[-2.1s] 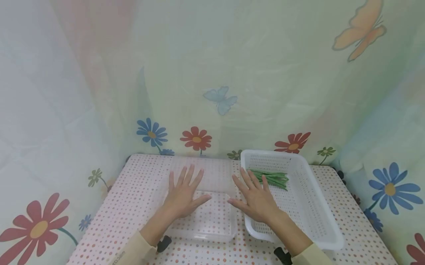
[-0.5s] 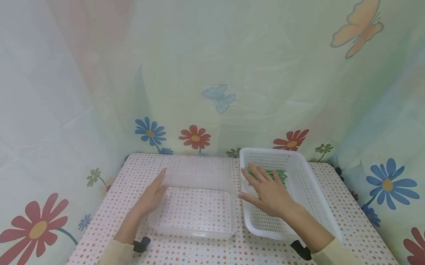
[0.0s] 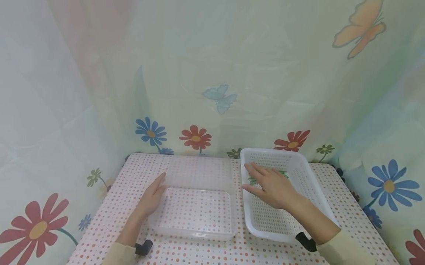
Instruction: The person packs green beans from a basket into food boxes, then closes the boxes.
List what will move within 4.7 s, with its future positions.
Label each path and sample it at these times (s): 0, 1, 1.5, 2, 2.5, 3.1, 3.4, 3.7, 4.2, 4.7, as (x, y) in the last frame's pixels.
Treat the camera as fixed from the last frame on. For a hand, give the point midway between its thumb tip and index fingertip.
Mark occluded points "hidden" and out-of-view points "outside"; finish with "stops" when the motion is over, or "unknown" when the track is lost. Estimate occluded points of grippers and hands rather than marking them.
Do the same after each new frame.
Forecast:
right hand: (255, 176) (266, 167) (267, 172) (269, 177) stops

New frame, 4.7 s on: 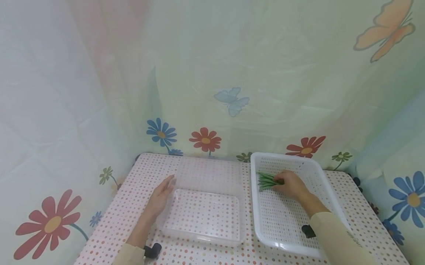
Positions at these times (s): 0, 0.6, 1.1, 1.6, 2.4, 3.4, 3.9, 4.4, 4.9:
green bean: hidden hidden hidden (275, 176) (260, 167) (223, 174) (208, 177) (198, 180) (195, 183)
right hand: (282, 184) (284, 185) (283, 182) (282, 177) (270, 169) (227, 172) (214, 174) (205, 180) (201, 181)

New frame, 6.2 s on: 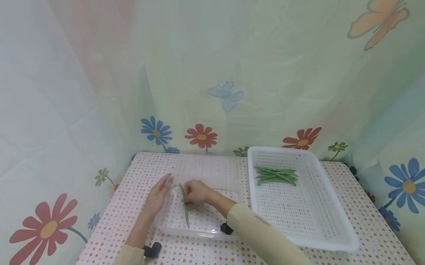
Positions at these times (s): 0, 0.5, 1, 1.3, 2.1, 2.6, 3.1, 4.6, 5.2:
right hand: (194, 200) (194, 203) (193, 205) (193, 203) (202, 183) (222, 165) (245, 157) (278, 176) (280, 175)

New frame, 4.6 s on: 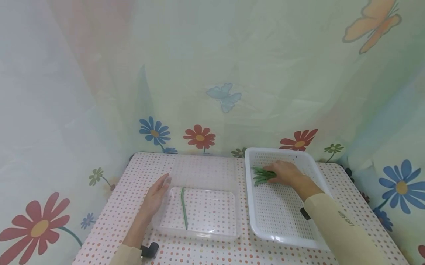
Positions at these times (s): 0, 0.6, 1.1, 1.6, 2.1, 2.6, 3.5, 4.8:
green bean: hidden hidden (271, 172) (268, 168) (269, 165) (268, 157) (221, 172) (192, 207)
right hand: (275, 176) (277, 176) (279, 174) (277, 169) (278, 166) (277, 159) (231, 175) (202, 205)

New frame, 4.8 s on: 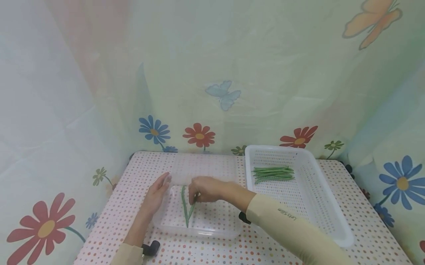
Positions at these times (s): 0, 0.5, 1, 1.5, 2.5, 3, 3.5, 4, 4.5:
right hand: (203, 204) (201, 205) (201, 211) (201, 213) (202, 203) (214, 190) (224, 181) (230, 177) (241, 172)

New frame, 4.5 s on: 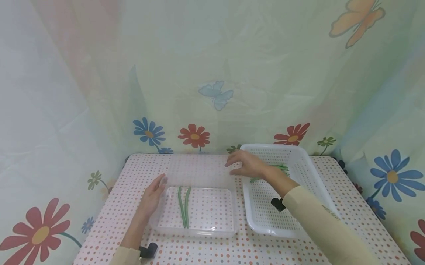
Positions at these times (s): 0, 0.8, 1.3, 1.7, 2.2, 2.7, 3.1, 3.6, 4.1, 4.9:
right hand: (237, 171) (256, 159) (264, 164) (267, 168) (271, 171) (272, 171) (274, 170) (274, 173) (272, 174) (272, 168)

